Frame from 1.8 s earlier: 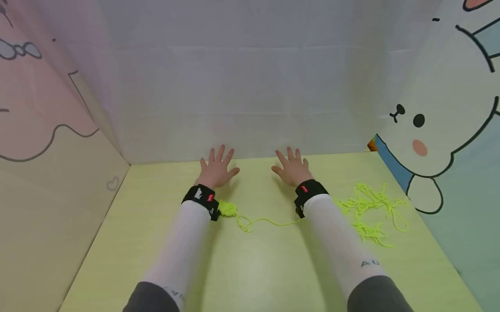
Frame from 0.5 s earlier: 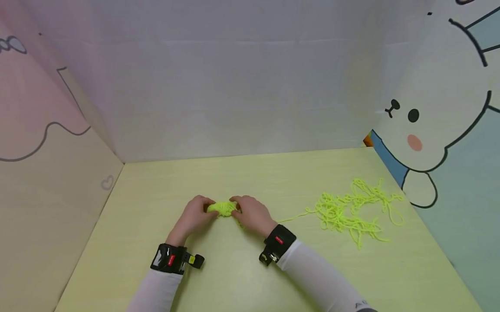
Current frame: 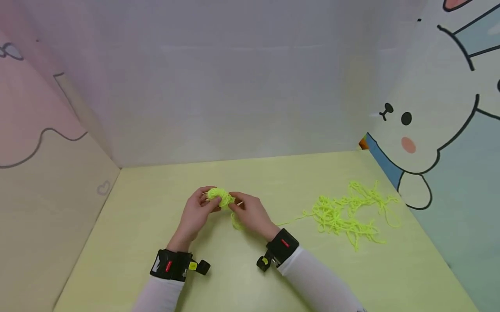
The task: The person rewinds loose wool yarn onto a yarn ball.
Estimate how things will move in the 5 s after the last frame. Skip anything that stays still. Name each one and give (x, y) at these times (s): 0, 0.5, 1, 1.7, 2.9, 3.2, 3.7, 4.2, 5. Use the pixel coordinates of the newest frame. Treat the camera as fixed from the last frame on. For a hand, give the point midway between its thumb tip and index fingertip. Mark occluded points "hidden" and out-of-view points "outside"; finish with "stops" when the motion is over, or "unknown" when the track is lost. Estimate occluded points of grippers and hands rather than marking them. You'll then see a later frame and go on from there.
neon yellow yarn ball: (221, 197) (223, 190) (223, 189) (231, 198) (241, 219) (242, 222) (235, 219) (238, 224) (240, 223)
left hand: (219, 194) (221, 187) (219, 185) (230, 193) (242, 214) (241, 216) (234, 214) (240, 219) (238, 219)
right hand: (228, 199) (234, 192) (239, 203) (240, 215) (246, 186) (246, 186) (252, 201) (247, 188) (246, 188)

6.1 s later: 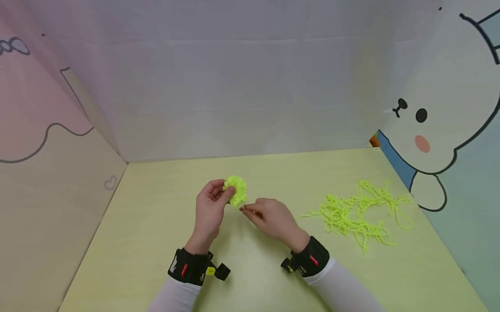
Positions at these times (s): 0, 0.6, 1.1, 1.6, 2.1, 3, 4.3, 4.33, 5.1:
neon yellow yarn ball: (236, 191) (237, 190) (241, 195) (243, 196) (242, 196) (249, 209) (235, 192) (235, 192) (244, 198)
left hand: (230, 186) (232, 186) (237, 192) (240, 193) (238, 193) (245, 204) (228, 189) (229, 189) (239, 196)
right hand: (242, 214) (240, 224) (241, 220) (241, 219) (237, 224) (255, 194) (241, 222) (241, 222) (244, 216)

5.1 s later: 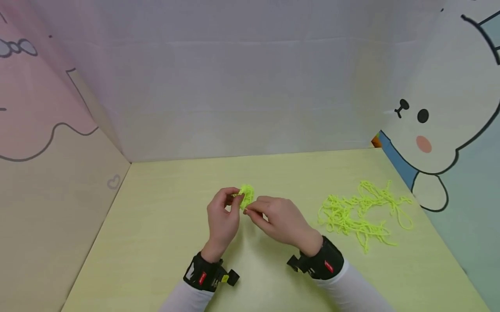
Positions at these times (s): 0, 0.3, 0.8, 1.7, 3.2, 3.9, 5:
neon yellow yarn ball: (247, 196) (250, 200) (249, 196) (255, 206) (246, 193) (237, 186) (252, 209)
left hand: (241, 194) (245, 197) (248, 199) (254, 207) (243, 193) (236, 184) (253, 210)
right hand: (246, 214) (251, 204) (252, 200) (256, 192) (256, 198) (253, 222) (260, 197)

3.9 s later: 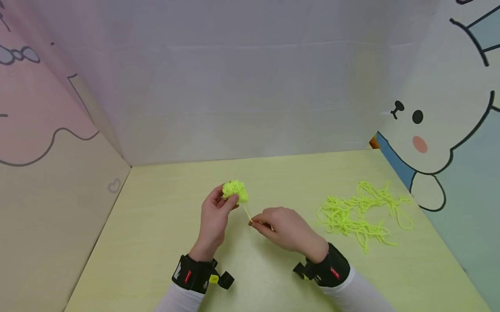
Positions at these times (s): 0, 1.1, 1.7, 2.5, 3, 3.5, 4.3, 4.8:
neon yellow yarn ball: (236, 192) (250, 214) (247, 210) (238, 194) (243, 204) (251, 213) (248, 213) (243, 198)
left hand: (234, 189) (251, 215) (247, 206) (236, 190) (241, 198) (247, 207) (246, 206) (241, 194)
right hand: (252, 226) (258, 202) (254, 202) (246, 214) (253, 204) (253, 197) (253, 193) (255, 207)

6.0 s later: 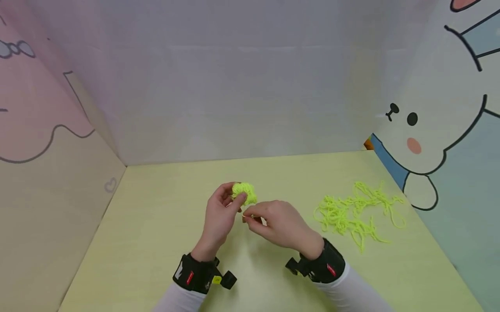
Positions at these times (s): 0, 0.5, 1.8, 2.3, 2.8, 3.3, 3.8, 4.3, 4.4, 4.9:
neon yellow yarn ball: (245, 193) (249, 199) (252, 203) (241, 188) (239, 187) (241, 193) (251, 204) (252, 200) (251, 198) (236, 182)
left hand: (243, 190) (248, 196) (249, 197) (236, 186) (234, 184) (239, 186) (249, 196) (249, 192) (249, 190) (232, 177)
right hand: (246, 221) (251, 199) (254, 188) (250, 205) (244, 216) (247, 208) (253, 194) (255, 188) (255, 188) (244, 208)

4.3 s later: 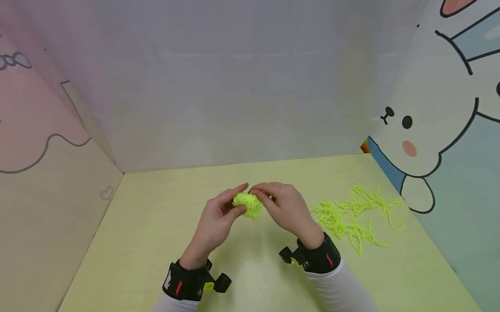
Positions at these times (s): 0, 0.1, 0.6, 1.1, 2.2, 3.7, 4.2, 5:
neon yellow yarn ball: (248, 205) (248, 203) (232, 187) (238, 190) (250, 201) (239, 190) (245, 195) (249, 204)
left hand: (246, 197) (245, 195) (228, 183) (233, 185) (250, 197) (237, 189) (245, 193) (254, 203)
right hand: (251, 193) (252, 193) (241, 213) (242, 225) (252, 197) (252, 214) (257, 211) (257, 199)

